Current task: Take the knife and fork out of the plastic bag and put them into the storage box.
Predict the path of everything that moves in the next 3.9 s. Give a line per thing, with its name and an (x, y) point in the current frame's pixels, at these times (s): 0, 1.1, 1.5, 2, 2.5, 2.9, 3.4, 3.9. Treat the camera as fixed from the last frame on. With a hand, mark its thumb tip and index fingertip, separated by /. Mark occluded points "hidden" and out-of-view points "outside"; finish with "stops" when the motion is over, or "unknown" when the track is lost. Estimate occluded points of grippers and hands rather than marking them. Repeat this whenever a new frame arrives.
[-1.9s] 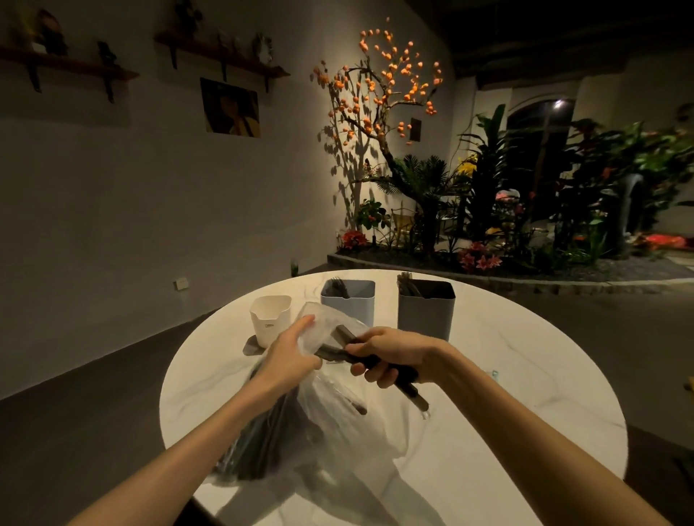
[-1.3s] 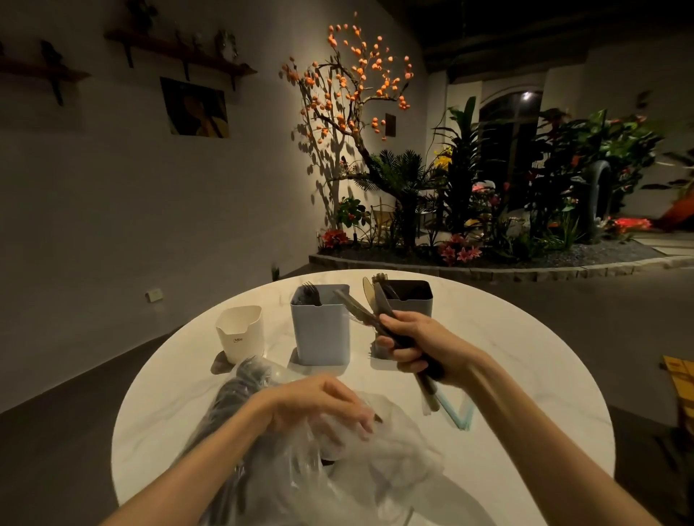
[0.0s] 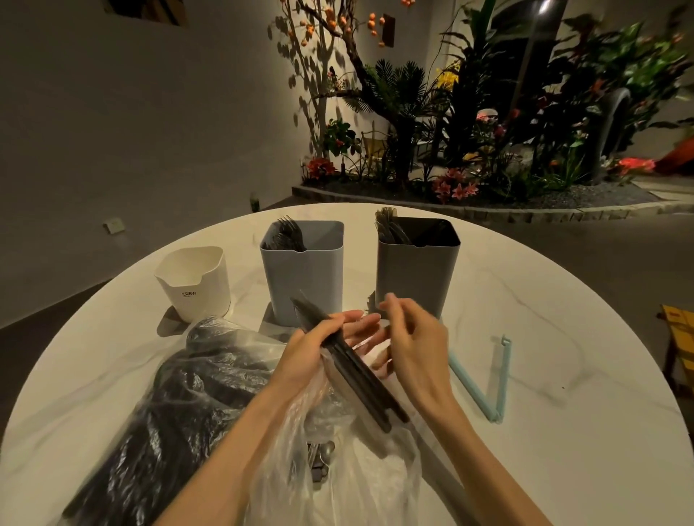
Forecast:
bunch of dark plastic knives: (349, 363) (346, 394) (347, 398) (353, 409) (316, 363) (191, 276) (92, 291) (99, 298)
small clear plastic forks: hidden (409, 354) (401, 360) (390, 347) (354, 279) (234, 178) (182, 247) (187, 268)
left hand: (341, 319)/(360, 321) (375, 332)/(389, 338) (377, 333)/(385, 352) (401, 369)/(400, 386) (350, 310)/(361, 326) (186, 196)/(234, 216) (108, 227)/(125, 256) (144, 249)/(127, 271)
right hand: (393, 298)/(376, 310) (408, 286)/(402, 318) (400, 307)/(395, 316) (402, 282)/(388, 305) (340, 266)/(342, 263) (220, 140)/(225, 149) (160, 223)/(172, 229) (163, 245)/(177, 243)

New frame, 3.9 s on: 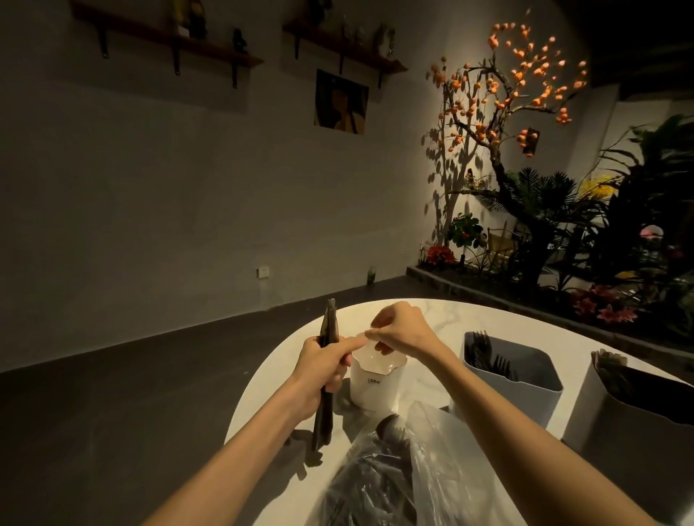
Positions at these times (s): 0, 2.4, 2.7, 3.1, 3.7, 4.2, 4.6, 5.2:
translucent plastic bag: (450, 472) (450, 472) (450, 472) (450, 472) outside outside outside outside
bunch of dark plastic knives: (326, 374) outside outside hidden hidden hidden hidden hidden
left hand: (369, 339)/(353, 357) outside (638, 432)/(648, 425) (629, 440)/(635, 435) outside/(525, 471) outside/(462, 508) outside/(482, 475) outside/(471, 474)
right hand: (364, 330)/(372, 329) outside outside (645, 323)/(621, 323) outside outside outside outside

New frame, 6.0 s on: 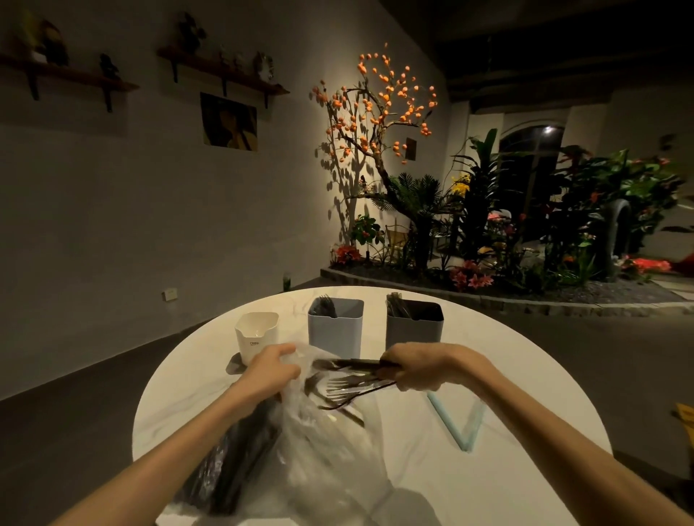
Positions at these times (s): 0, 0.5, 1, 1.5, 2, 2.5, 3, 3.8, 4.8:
translucent plastic bag: (325, 445) (352, 445) (359, 447) stops
bunch of dark plastic forks: (369, 382) (408, 336) (367, 358) (372, 372) (341, 354) (341, 358) (358, 371) (352, 360) (348, 363)
small clear plastic forks: hidden hidden hidden (358, 364) (328, 350) (344, 349) (378, 358) (394, 360) (416, 357)
dark plastic knife: (363, 364) (399, 315) (365, 335) (376, 346) (342, 328) (353, 328) (385, 339) (364, 335) (364, 337)
dark plastic knife: (358, 365) (388, 312) (361, 329) (372, 346) (335, 325) (344, 321) (374, 337) (354, 324) (354, 325)
left hand: (295, 368)/(298, 343) (357, 388)/(367, 390) (389, 376)/(388, 368) (382, 361)/(399, 377) (353, 343)/(361, 350) (363, 352)/(357, 363) (377, 385)/(377, 375) (374, 355)/(371, 372) (371, 355)/(372, 367)
right hand: (390, 375)/(390, 384) (420, 334)/(419, 349) (380, 368)/(370, 369) (374, 378)/(368, 360) (380, 359)/(376, 370) (360, 385)/(366, 388) (359, 353)/(360, 353) (394, 348)/(401, 353) (389, 340)/(401, 370)

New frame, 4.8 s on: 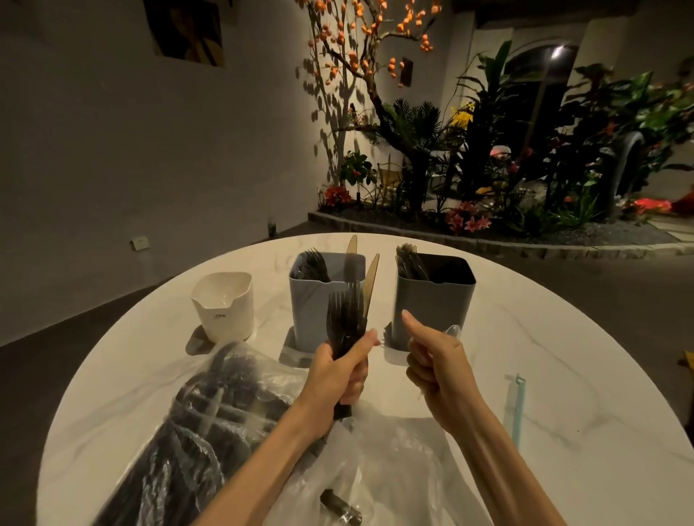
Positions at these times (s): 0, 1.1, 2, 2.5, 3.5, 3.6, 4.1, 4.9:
bunch of dark plastic forks: (344, 347) (214, 341) (145, 310) (161, 300) (372, 344) (379, 354) (367, 361) (347, 342)
small clear plastic forks: (445, 342) (259, 291) (218, 279) hidden hidden hidden hidden hidden
dark plastic knife: (365, 309) (230, 280) (158, 269) (178, 253) (488, 299) (476, 324) (473, 289) (454, 352)
dark plastic knife: (350, 293) (212, 275) (148, 264) (168, 248) (389, 326) (396, 331) (410, 311) (450, 355)
left hand: (377, 337)/(378, 350) (247, 325)/(263, 343) (177, 275)/(188, 293) (192, 272)/(202, 299) (390, 305)/(426, 333) (398, 311)/(432, 347) (401, 315)/(404, 367) (396, 312)/(372, 347)
right hand: (403, 314)/(422, 360) (222, 259)/(197, 294) (210, 259)/(222, 261) (183, 191)/(178, 216) (460, 229)/(439, 247) (431, 259)/(428, 289) (440, 233)/(423, 249) (412, 284)/(427, 311)

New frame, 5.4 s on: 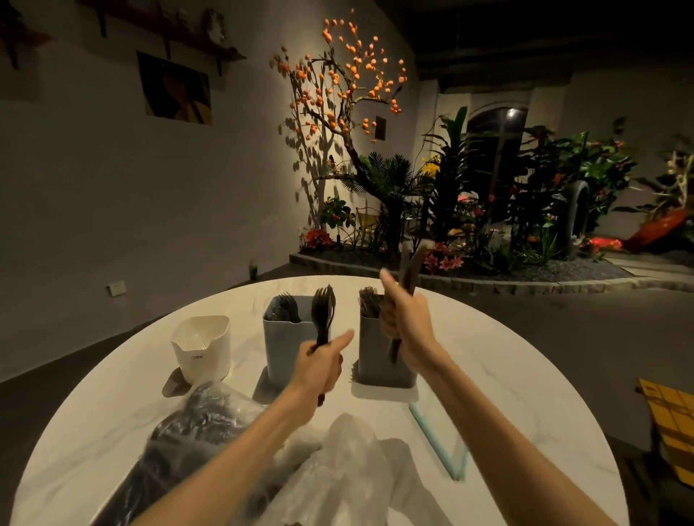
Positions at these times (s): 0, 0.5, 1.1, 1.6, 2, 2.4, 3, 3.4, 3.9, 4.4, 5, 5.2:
translucent plastic bag: (331, 477) (331, 477) (331, 477) (331, 477) (331, 477) (331, 477) (331, 477) (331, 477) (331, 477) (292, 496) (262, 472) (268, 471)
bunch of dark plastic forks: (322, 342) (323, 305) (316, 314) (317, 313) (298, 259) (299, 277) (303, 301) (291, 306) hidden hidden hidden hidden
dark plastic knife: (403, 304) (394, 257) (387, 275) hidden hidden hidden hidden hidden hidden hidden hidden hidden
dark plastic knife: (399, 304) (391, 259) (385, 277) hidden hidden hidden hidden hidden hidden hidden hidden hidden
left hand: (352, 334)/(333, 364) (351, 299)/(343, 325) (344, 309)/(340, 334) (343, 310)/(338, 332) (307, 293)/(300, 273) (266, 311)/(268, 292) (284, 317)/(269, 289) (275, 333)/(260, 301) (310, 376)/(307, 370) (215, 443)/(244, 445) (188, 475)/(184, 372) (196, 484)/(173, 382)
right hand: (379, 275)/(390, 305) (376, 245)/(367, 267) (368, 255)/(360, 275) (306, 275)/(310, 265) (295, 226)/(298, 228) (291, 247)/(295, 244) (293, 291)/(300, 286) (276, 285)/(287, 307) (303, 335)/(311, 358) (287, 486)/(284, 487) (256, 474)/(258, 460) (209, 509)/(229, 488)

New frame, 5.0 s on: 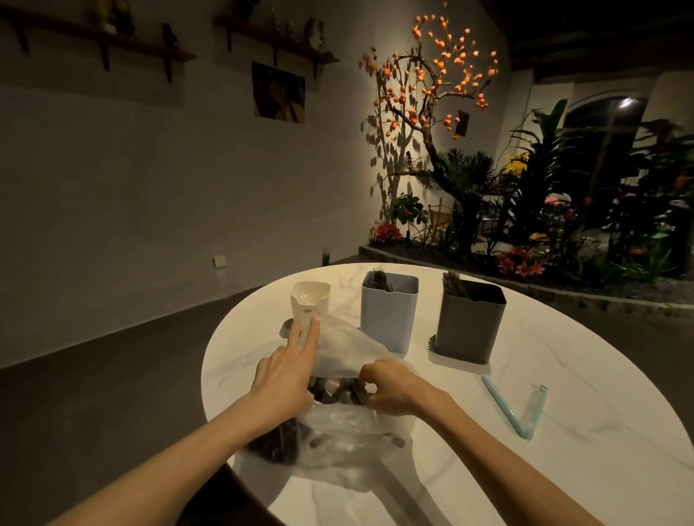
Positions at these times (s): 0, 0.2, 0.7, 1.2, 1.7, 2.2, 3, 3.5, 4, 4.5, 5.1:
translucent plastic bag: (347, 412) (350, 413) (348, 418) (341, 414) (360, 437) (359, 443) (348, 439) (346, 439) (343, 435) stops
left hand: (314, 384)/(317, 311) (319, 391)/(307, 318) (311, 401)/(300, 324) (307, 421)/(308, 338) (328, 451)/(335, 356) (317, 452)/(333, 355) (320, 434)/(308, 344) (330, 433)/(300, 347) (312, 434)/(299, 347) (295, 437)/(297, 350) (300, 444)/(295, 353)
right hand: (360, 394)/(359, 387) (328, 409)/(340, 400) (311, 409)/(333, 395) (341, 386)/(344, 378) (344, 389)/(346, 383) (369, 413)/(370, 407) (322, 415)/(326, 412) (341, 402)/(337, 404) (310, 430)/(320, 404) (330, 450)/(322, 406) (319, 430)/(324, 403)

